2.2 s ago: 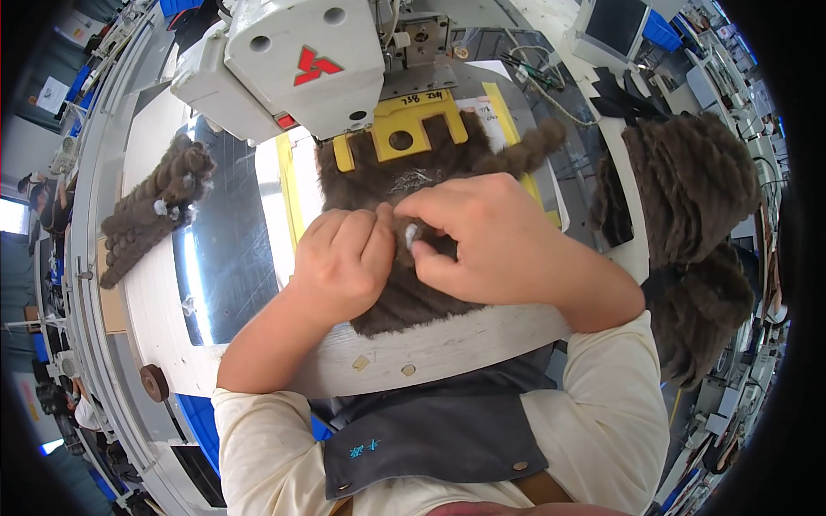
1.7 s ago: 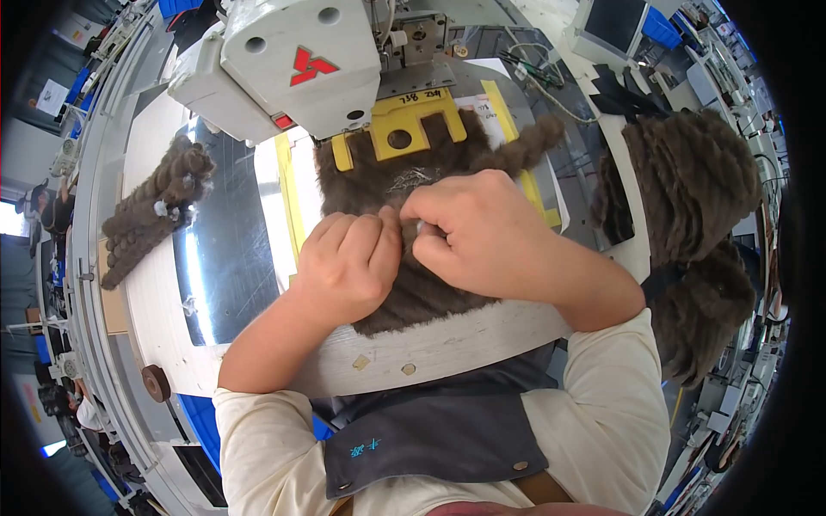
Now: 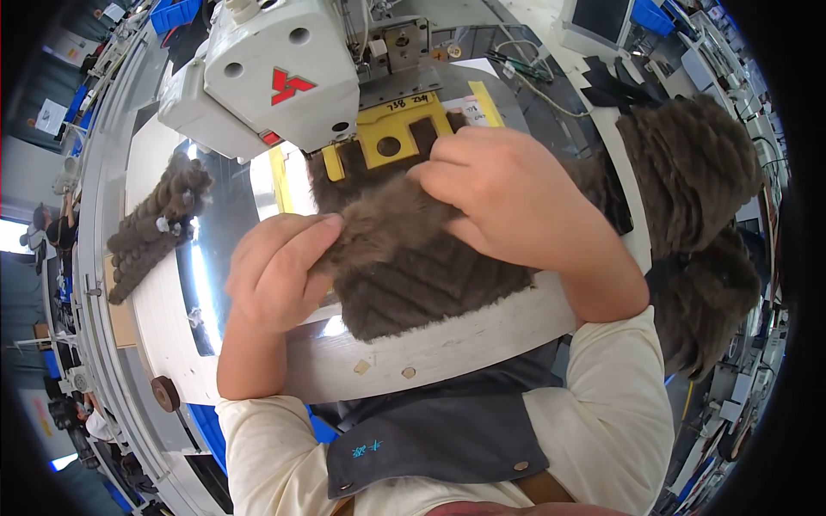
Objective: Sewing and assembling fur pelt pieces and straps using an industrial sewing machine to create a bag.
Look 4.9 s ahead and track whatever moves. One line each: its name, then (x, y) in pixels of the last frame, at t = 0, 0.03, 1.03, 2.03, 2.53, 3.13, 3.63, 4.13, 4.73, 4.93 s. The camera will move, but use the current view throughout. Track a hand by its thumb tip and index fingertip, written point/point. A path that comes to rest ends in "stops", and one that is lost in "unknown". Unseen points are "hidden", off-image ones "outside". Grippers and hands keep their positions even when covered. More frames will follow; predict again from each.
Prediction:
brown fur strap: (400, 217) (402, 219) (401, 269) (385, 241) (387, 235) (422, 264) (424, 255) (428, 221) stops
left hand: (330, 241)/(330, 219) (331, 243)/(332, 220) (384, 275)/(381, 255) (370, 257)/(354, 230) (373, 250)/(377, 229) (411, 238)/(409, 221) (379, 178)/(378, 179) (354, 209)/(373, 168) (353, 183)/(359, 164) (347, 187)/(361, 162)
right hand: (451, 208)/(436, 180) (447, 213)/(441, 188) (416, 275)/(433, 257) (405, 257)/(416, 245) (397, 262)/(399, 230) (405, 228)/(415, 218) (379, 170)/(385, 174) (370, 148)/(371, 135) (370, 144)/(366, 126) (372, 143)/(377, 134)

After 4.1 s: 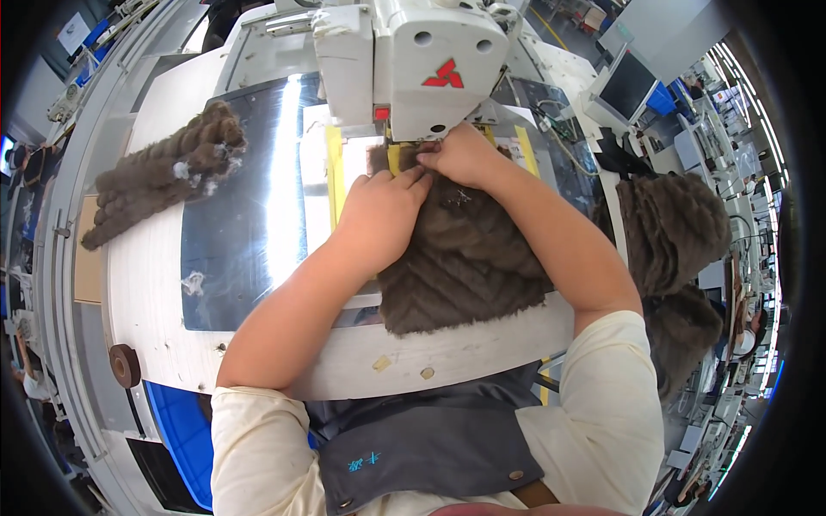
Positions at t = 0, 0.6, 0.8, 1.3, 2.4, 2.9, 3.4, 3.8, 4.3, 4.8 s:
brown fur strap: (458, 235) (463, 236) (463, 239) (464, 245) (460, 234) (455, 239) (457, 242) (456, 241) (465, 245) (467, 251)
left hand: (396, 209)/(422, 176) (400, 185)/(407, 169) (395, 187)/(410, 168) (388, 196)/(408, 173) (394, 193)/(405, 177) (395, 196)/(401, 182) (398, 193)/(402, 180) (398, 197)/(408, 172) (398, 238)/(427, 186) (414, 225)/(430, 189)
right hand: (417, 158)/(418, 147) (416, 155)/(413, 137) (421, 154)/(423, 148) (424, 149)/(423, 145) (445, 196)/(420, 171) (435, 185)/(426, 177) (433, 185)/(430, 183) (437, 186)/(436, 182) (451, 179)/(432, 169) (453, 174)/(434, 167)

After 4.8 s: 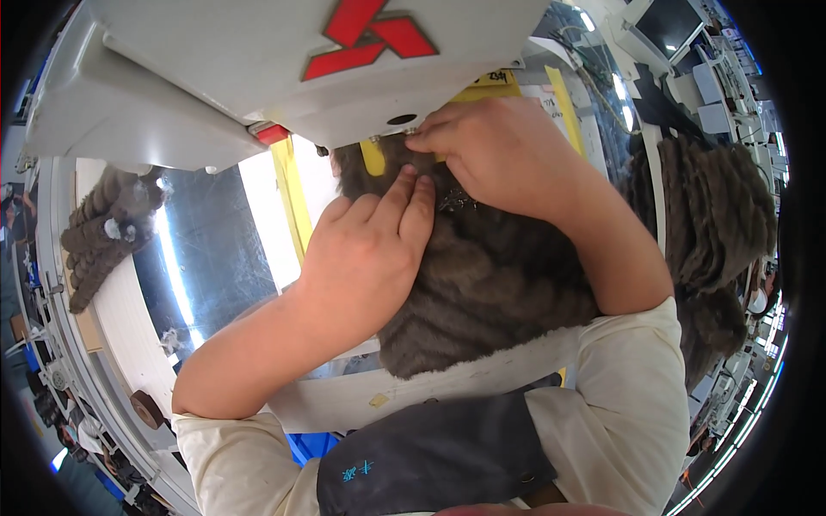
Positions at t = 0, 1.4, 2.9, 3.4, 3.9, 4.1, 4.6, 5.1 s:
brown fur strap: (478, 272) (471, 263) (429, 285) (434, 294) (438, 297) (441, 293) (449, 267) (249, 337)
left hand: (402, 239)/(419, 182) (396, 249)/(381, 145) (335, 222)/(348, 129) (342, 250)/(351, 147) (358, 262)/(368, 161) (358, 258)/(369, 155) (454, 328)/(499, 293) (279, 393)/(229, 369)
right hand: (453, 152)/(423, 141) (438, 107)/(414, 91) (406, 173)/(382, 168) (419, 199)/(402, 191) (439, 206)/(398, 189) (440, 206)/(397, 186) (446, 201)/(394, 172) (439, 223)/(397, 194)

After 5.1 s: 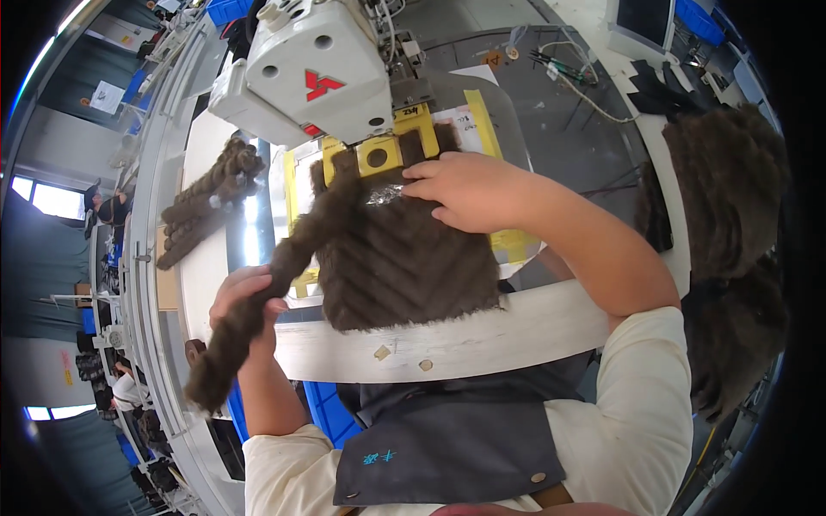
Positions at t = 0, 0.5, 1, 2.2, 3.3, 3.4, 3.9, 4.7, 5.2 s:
brown fur strap: (287, 261) (307, 298) (326, 310) (335, 256) (324, 212) (324, 212) (323, 214) (394, 251) (388, 259)
left hand: (294, 304)/(268, 281) (334, 337)/(296, 323) (364, 404)/(331, 387) (424, 382)/(423, 316) (396, 260)/(384, 245) (403, 261)/(389, 247) (409, 266)/(391, 256) (378, 195)/(393, 173) (387, 189)/(390, 180)
right hand: (440, 213)/(409, 191) (347, 274)/(367, 274) (319, 302)/(339, 327) (438, 368)/(458, 355) (389, 273)/(392, 228) (390, 273)/(395, 235) (393, 259)/(402, 232) (404, 152)/(420, 133) (408, 146)/(419, 131)

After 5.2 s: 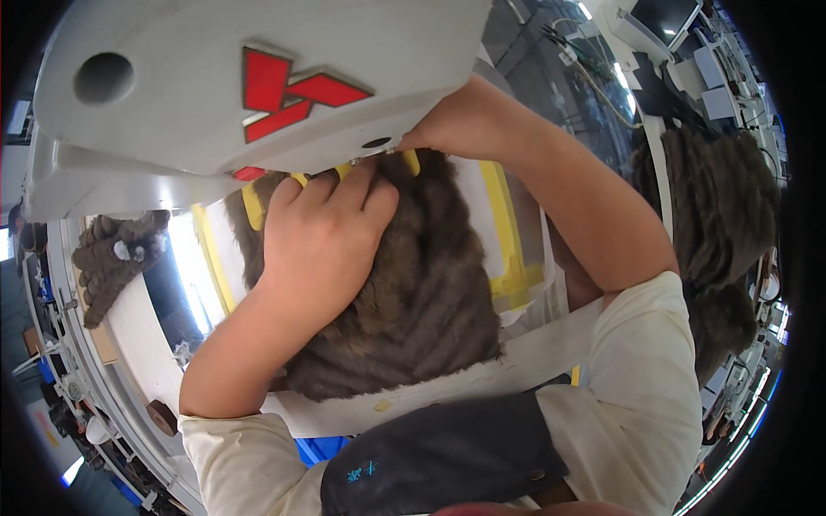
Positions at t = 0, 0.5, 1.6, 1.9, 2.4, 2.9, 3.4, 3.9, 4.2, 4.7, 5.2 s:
brown fur strap: (377, 310) (382, 307) (377, 306) (369, 310) (360, 314) (389, 311) (390, 316) (408, 311) (410, 308) (295, 165) (378, 291)
left hand: (361, 212)/(367, 201) (366, 206)/(369, 199) (370, 199)/(374, 179) (364, 201)/(371, 183) (358, 210)/(370, 184) (365, 246)/(392, 195) (373, 247)/(397, 195) (383, 247)/(398, 197) (387, 238)/(391, 184) (364, 226)/(375, 168) (346, 227)/(364, 171)
right hand: (383, 143)/(394, 117) (390, 134)/(397, 117) (434, 166)/(397, 155) (438, 169)/(396, 160) (436, 175)/(399, 167) (436, 176)/(407, 167) (440, 164)/(407, 157) (447, 150)/(416, 146) (451, 133)/(431, 131) (442, 117)/(422, 102) (442, 153)/(412, 140)

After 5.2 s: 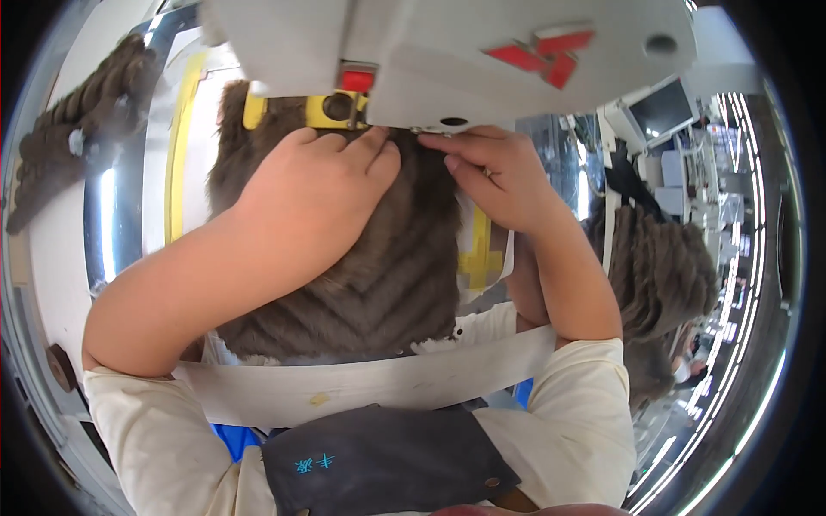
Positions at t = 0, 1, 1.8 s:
brown fur strap: (355, 271) (339, 274) (348, 286)
left hand: (349, 195)/(386, 148) (321, 205)/(370, 164) (307, 248)/(372, 187)
right hand: (454, 161)/(431, 140) (415, 194)/(397, 184) (410, 216)/(397, 203)

